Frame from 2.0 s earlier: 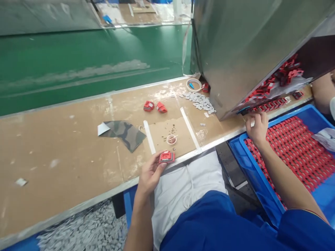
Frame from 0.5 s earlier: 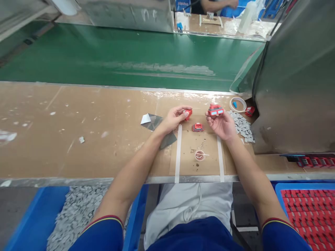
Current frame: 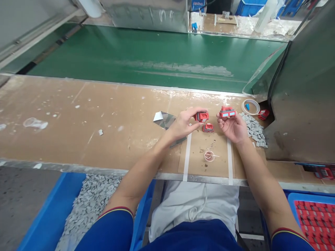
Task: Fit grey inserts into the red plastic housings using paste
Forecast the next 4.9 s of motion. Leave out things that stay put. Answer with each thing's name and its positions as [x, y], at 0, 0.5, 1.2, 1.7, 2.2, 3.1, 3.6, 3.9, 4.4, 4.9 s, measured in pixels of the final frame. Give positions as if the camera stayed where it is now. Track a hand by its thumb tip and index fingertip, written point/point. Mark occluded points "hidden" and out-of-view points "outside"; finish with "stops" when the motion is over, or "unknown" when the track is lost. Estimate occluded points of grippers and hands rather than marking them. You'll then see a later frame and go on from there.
red plastic housing: [202, 116] [199, 118] [196, 123] stops
red plastic housing: [227, 113] [227, 113] [209, 190] [195, 171] [194, 167] stops
thin paste applicator stick: [213, 156] [213, 156] [213, 156] [214, 156] [214, 155] [205, 168] [206, 169] [215, 161] stops
left hand: [202, 123]/[207, 111] [198, 122]/[200, 116] [213, 199]/[215, 177] [201, 175]/[198, 165] [198, 173]/[196, 162] [198, 173]/[200, 166] [198, 173]/[199, 166] [197, 172]/[198, 165] stops
right hand: [231, 110]/[221, 111] [232, 109]/[220, 111] [221, 186]/[208, 176] [217, 157]/[217, 150] [218, 154]/[218, 156] [208, 168]/[210, 170] [211, 170]/[212, 172] [219, 161]/[219, 164] [257, 157]/[252, 152] [248, 137]/[246, 134]

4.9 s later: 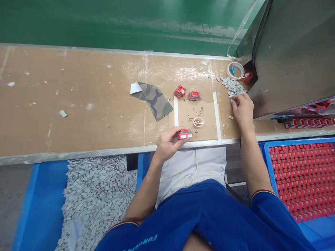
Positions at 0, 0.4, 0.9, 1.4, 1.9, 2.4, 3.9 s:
red plastic housing: [185, 135] [184, 136] [184, 137] [186, 141] [186, 142] [184, 140] [185, 138]
small grey insert: hidden [234, 100] [221, 124] [196, 139] [192, 141] [189, 140] [187, 138]
left hand: [187, 139]/[187, 131] [185, 139]/[187, 126] [185, 140]/[187, 124] [186, 144]/[189, 131] [186, 145]/[189, 133] [185, 142]/[189, 135] [185, 146]/[189, 134]
right hand: [232, 103]/[231, 100] [234, 103]/[231, 101] [224, 125]/[222, 122] [198, 139]/[197, 139] [191, 140]/[191, 141] [192, 141]/[188, 145] [190, 143]/[190, 147]

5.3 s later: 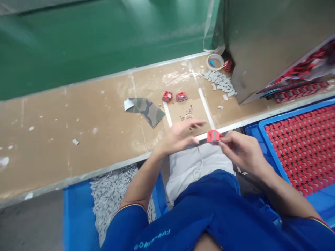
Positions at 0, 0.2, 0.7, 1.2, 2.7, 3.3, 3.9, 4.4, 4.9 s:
red plastic housing: [167, 97] [167, 95] [151, 101] [157, 121] [176, 131] [182, 132] [183, 132] [181, 131] [180, 131]
red plastic housing: [214, 137] [261, 115] [274, 100] hidden hidden hidden hidden hidden hidden
thin paste applicator stick: [192, 119] [192, 119] [192, 119] [192, 119] [194, 115] [188, 123] [187, 126] [189, 118] [192, 118]
small grey insert: [216, 137] [262, 117] hidden hidden hidden hidden hidden hidden hidden
left hand: [196, 135]/[199, 119] [175, 95]/[172, 86] [159, 104]/[154, 95] [165, 123]/[152, 118] [176, 136]/[175, 126] [185, 136]/[179, 128] stops
right hand: [223, 141]/[224, 146] [264, 119]/[263, 122] [277, 103]/[275, 104] [273, 91]/[274, 100] [194, 112]/[198, 113] [191, 123]/[192, 122] [186, 128]/[185, 129] [190, 119]/[189, 118] [213, 89]/[212, 89]

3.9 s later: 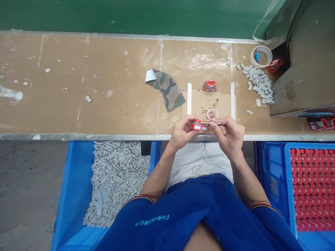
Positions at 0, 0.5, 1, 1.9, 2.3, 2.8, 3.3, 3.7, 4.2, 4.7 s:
red plastic housing: [200, 126] [199, 124] [199, 124] [199, 125] [199, 127] [201, 131] [201, 131] [200, 130] [203, 136] [203, 127]
thin paste applicator stick: [212, 123] [214, 115] stops
small grey insert: hidden hidden hidden [240, 96] [239, 96] [209, 129] [206, 128] [204, 127] [207, 135] [205, 126]
left hand: [204, 133]/[200, 122] [203, 131]/[198, 121] [203, 130]/[197, 121] [203, 132]/[203, 120] [202, 131]/[203, 116] [204, 136]/[204, 124] [204, 137]/[205, 124] [203, 134]/[205, 123] [204, 139]/[208, 130] [203, 136]/[205, 120]
right hand: [210, 124]/[209, 125] [215, 116]/[214, 114] [247, 90]/[245, 89] [248, 93]/[245, 97] [241, 96]/[239, 99] [208, 130]/[208, 132] [208, 127]/[206, 131] [208, 127]/[207, 133] [209, 135]/[206, 137] [208, 133]/[204, 133]

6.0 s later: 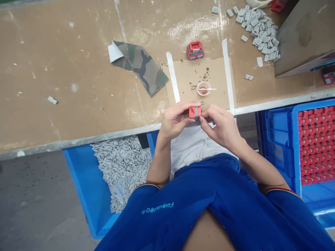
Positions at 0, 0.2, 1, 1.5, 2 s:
red plastic housing: [195, 113] [195, 113] [191, 114] [239, 121] [326, 79]
small grey insert: [197, 112] [197, 113] [193, 114] [243, 121] hidden
left hand: [198, 122]/[201, 107] [197, 123]/[200, 108] [190, 125]/[194, 107] [234, 133]/[235, 110] [194, 50]/[195, 35]
right hand: [201, 118]/[204, 125] [201, 119]/[205, 126] [196, 124]/[200, 128] [245, 128]/[244, 131] [320, 82]/[315, 82]

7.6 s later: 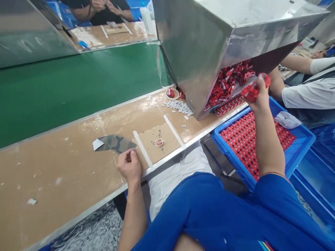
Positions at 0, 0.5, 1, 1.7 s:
handful of red plastic housings: [255, 89] [156, 118] [133, 123] [122, 137]
left hand: [133, 151]/[135, 150] [129, 156]/[133, 154] [128, 156]/[133, 154] [132, 160]/[134, 152]
right hand: [258, 73]/[247, 78] [154, 130]/[151, 114] [138, 138]/[128, 128] [128, 141]/[119, 130]

